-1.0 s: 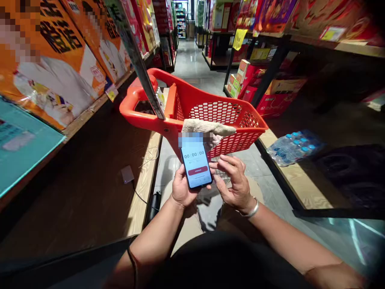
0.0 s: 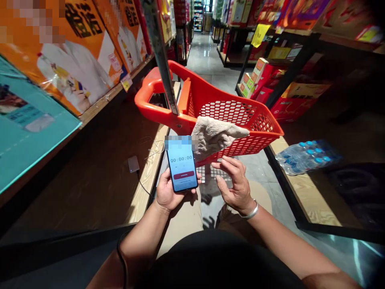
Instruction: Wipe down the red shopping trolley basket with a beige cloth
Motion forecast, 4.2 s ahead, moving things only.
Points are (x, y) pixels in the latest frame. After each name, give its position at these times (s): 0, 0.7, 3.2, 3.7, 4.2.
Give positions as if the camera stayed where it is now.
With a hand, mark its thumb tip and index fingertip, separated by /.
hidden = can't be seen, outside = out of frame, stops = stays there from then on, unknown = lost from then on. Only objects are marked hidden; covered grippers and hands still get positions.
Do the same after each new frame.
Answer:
smartphone: (182, 165) (142, 177) hidden hidden (125, 188)
left hand: (172, 167)/(194, 167) (134, 182)/(151, 177) unknown
right hand: (219, 177)/(221, 162) (210, 184)/(208, 169) (208, 184)/(208, 175) (207, 184)/(207, 174) (212, 171)/(206, 160)

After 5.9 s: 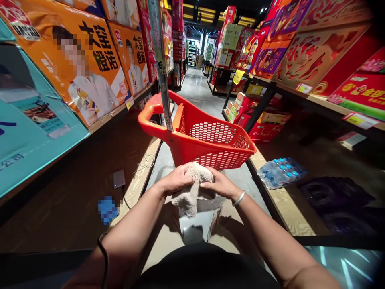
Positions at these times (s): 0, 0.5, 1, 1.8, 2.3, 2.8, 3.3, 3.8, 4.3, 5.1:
beige cloth: (194, 186) (204, 176) (203, 170) (186, 138) (208, 148) (187, 140) (184, 140) (207, 143) (206, 148) (188, 146)
left hand: (197, 180)/(201, 172) (191, 172)/(187, 157) (197, 176)/(193, 166) (169, 132)/(168, 133) (171, 136)/(168, 132) (171, 138)/(170, 132) (176, 142)/(171, 132) (172, 135)/(167, 123) (180, 141)/(183, 131) (178, 140)/(184, 130)
right hand: (201, 186)/(198, 171) (205, 172)/(202, 168) (197, 171)/(191, 166) (188, 144)/(184, 130) (212, 149)/(203, 142) (198, 145)/(188, 133) (194, 146)/(186, 131) (219, 149)/(211, 137) (214, 151)/(209, 141) (186, 154)/(178, 148)

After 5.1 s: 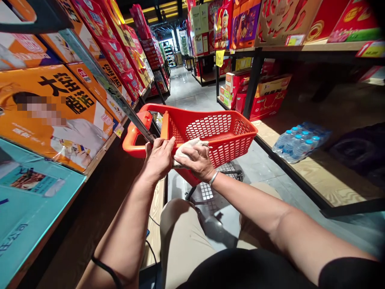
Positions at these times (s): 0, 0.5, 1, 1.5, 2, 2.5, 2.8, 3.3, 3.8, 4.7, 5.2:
beige cloth: (189, 151) (190, 163) (197, 166) (226, 142) (212, 144) (201, 147) (226, 144) (207, 164) (209, 156) (220, 163) (221, 156)
left hand: (172, 153)/(174, 140) (169, 156)/(176, 143) (177, 155)/(178, 143) (177, 155)/(181, 145) (190, 154)/(190, 143) (195, 154)/(192, 148) (191, 154)/(194, 144) (189, 157)/(194, 145) (189, 156)/(193, 144) (191, 155)/(196, 145) (206, 154)/(206, 140)
right hand: (185, 162)/(175, 160) (186, 176)/(180, 175) (195, 176)/(189, 176) (230, 144)/(222, 141) (218, 145)/(209, 140) (212, 149)/(201, 141) (230, 144)/(223, 140) (207, 170)/(201, 169) (205, 163)/(198, 162) (218, 167)/(213, 167) (223, 160)/(216, 157)

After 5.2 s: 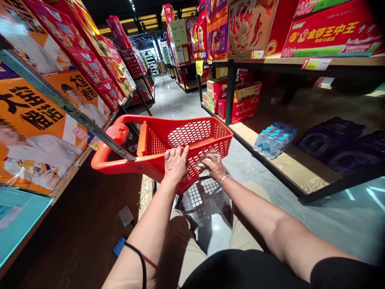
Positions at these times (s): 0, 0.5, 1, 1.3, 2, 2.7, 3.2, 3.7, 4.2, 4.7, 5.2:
red shopping trolley: (170, 150) (171, 150) (170, 151) (171, 151) (169, 149) (169, 151) (170, 151) (170, 152) (171, 149) (173, 143) (169, 140)
beige cloth: (205, 160) (214, 140) (228, 133) (205, 144) (211, 163) (218, 149) (224, 144) (205, 149) (210, 144) (213, 141) (209, 154)
right hand: (207, 163)/(200, 161) (218, 147)/(210, 138) (234, 137)/(227, 132) (214, 146)/(205, 139) (217, 161)/(210, 159) (223, 154)/(216, 148) (227, 147)/(222, 140) (213, 151)/(204, 144) (221, 147)/(211, 141) (223, 147)/(214, 138) (215, 154)/(205, 151)

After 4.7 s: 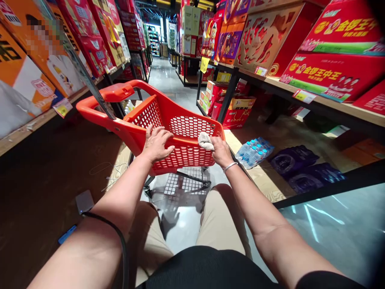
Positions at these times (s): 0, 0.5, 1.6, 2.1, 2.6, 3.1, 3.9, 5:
red shopping trolley: (164, 132) (160, 128) (155, 131) (154, 130) (155, 131) (152, 131) (153, 130) (155, 132)
beige cloth: (205, 141) (198, 153) (187, 178) (184, 179) (197, 156) (183, 161) (196, 147) (181, 175)
left hand: (175, 147)/(176, 138) (175, 153)/(177, 141) (171, 156)/(178, 144) (168, 156)/(176, 144) (185, 162)/(190, 151) (176, 161)/(182, 153) (177, 163)/(180, 155) (166, 161)/(166, 159)
right hand: (213, 148)/(206, 138) (204, 154)/(195, 149) (193, 179)/(184, 175) (189, 179)/(182, 177) (202, 159)/(194, 152) (189, 165)/(180, 161) (203, 149)/(194, 144) (187, 176)/(181, 173)

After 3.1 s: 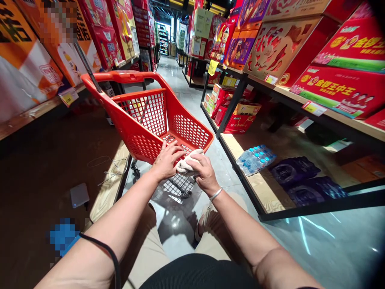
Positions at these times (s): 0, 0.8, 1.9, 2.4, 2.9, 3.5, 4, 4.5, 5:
beige cloth: (188, 162) (201, 149) (183, 177) (183, 174) (185, 173) (186, 174) (175, 163) (190, 152) (197, 146)
left hand: (181, 162)/(187, 154) (181, 164)/(185, 156) (171, 161)/(170, 159) (174, 166)/(169, 165) (167, 165)/(162, 166) (166, 166)/(161, 166) (166, 170)/(170, 164) (173, 168)/(168, 167) (179, 172)/(178, 163)
right hand: (194, 167)/(185, 162) (208, 151)/(200, 146) (189, 177)/(184, 174) (187, 178)/(180, 177) (188, 175)/(182, 173) (193, 177)/(186, 172) (184, 168)/(175, 158) (198, 157)/(190, 152) (205, 150)/(197, 145)

